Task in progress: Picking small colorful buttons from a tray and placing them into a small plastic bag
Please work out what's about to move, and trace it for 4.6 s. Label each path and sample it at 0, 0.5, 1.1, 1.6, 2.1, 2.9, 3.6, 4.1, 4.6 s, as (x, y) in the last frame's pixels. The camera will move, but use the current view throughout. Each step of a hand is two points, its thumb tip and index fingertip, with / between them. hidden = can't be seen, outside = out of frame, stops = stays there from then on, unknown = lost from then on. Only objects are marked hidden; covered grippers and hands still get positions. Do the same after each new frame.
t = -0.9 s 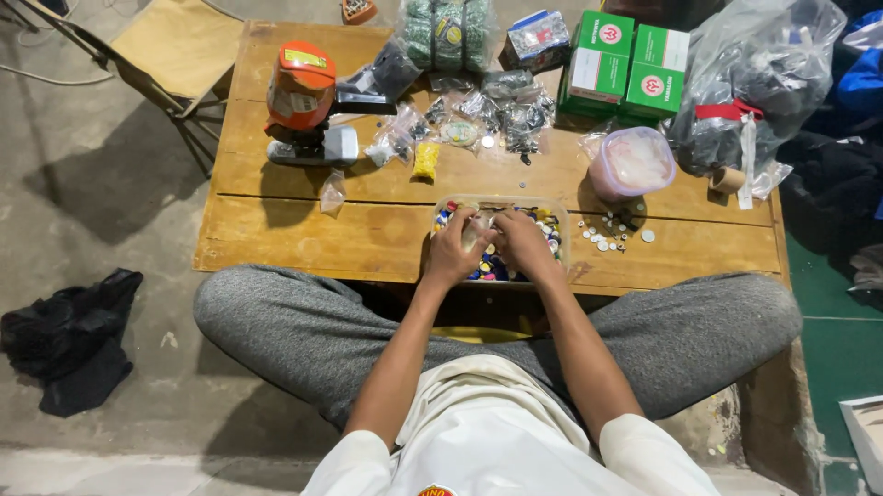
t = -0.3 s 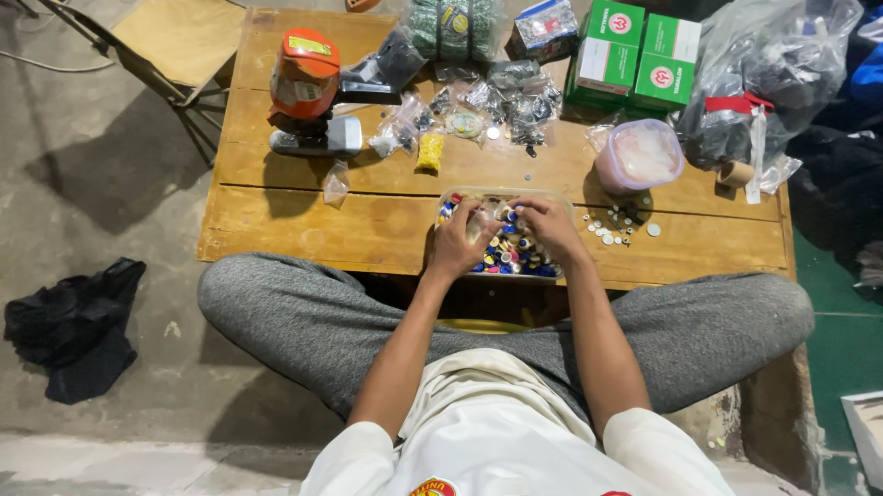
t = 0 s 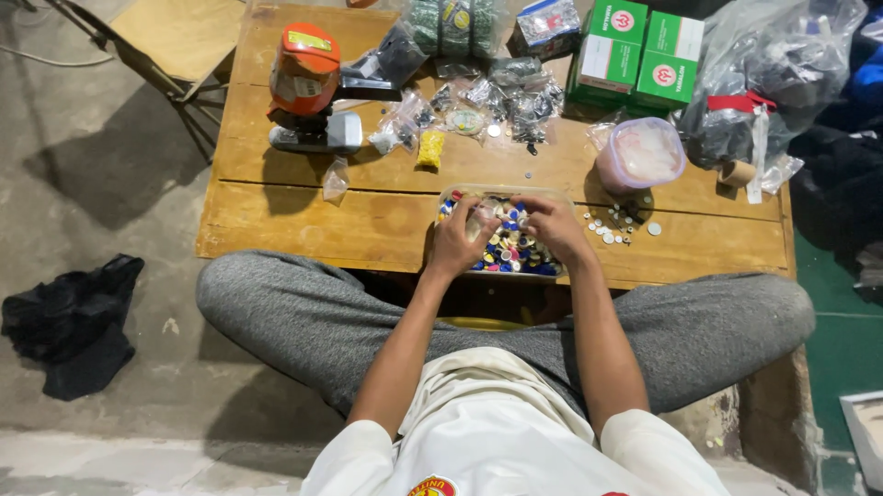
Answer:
small clear plastic bag: (479, 220) (481, 222) (481, 222) (485, 225) (485, 224) (494, 225) (493, 228) (501, 224) (506, 219)
left hand: (501, 223)/(483, 204) (502, 225)/(483, 204) (505, 226)/(487, 205) (506, 229)/(491, 207) (506, 231)/(489, 209) (503, 239)/(500, 214) (505, 246)/(497, 211) (504, 240)/(499, 221) (498, 229)/(498, 218)
right hand: (524, 223)/(513, 198) (510, 221)/(509, 203) (513, 223)/(507, 210) (514, 223)/(513, 217) (515, 223)/(515, 214) (510, 219)/(513, 214) (507, 226)/(509, 217) (516, 222)/(520, 215) (521, 215)/(525, 210)

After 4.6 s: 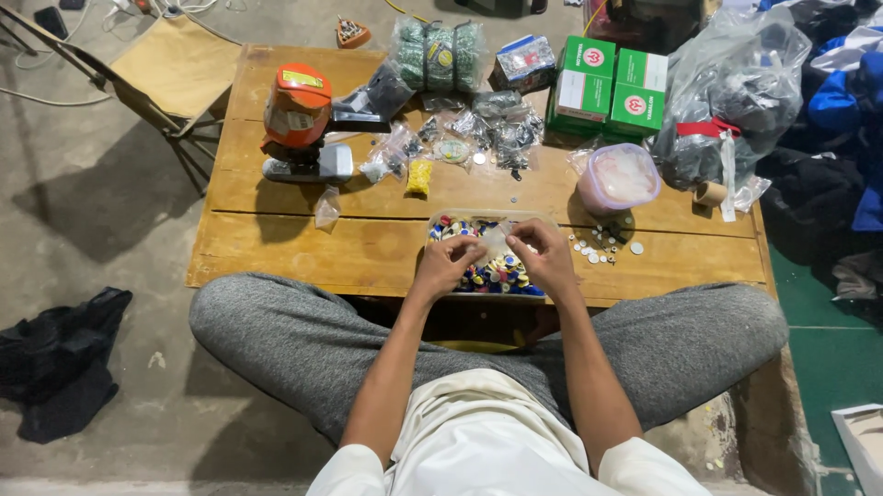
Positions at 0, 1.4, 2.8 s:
small clear plastic bag: (493, 242) (488, 238) (470, 244)
right hand: (507, 238)/(511, 233) (497, 241)/(500, 237) (495, 242)/(493, 225)

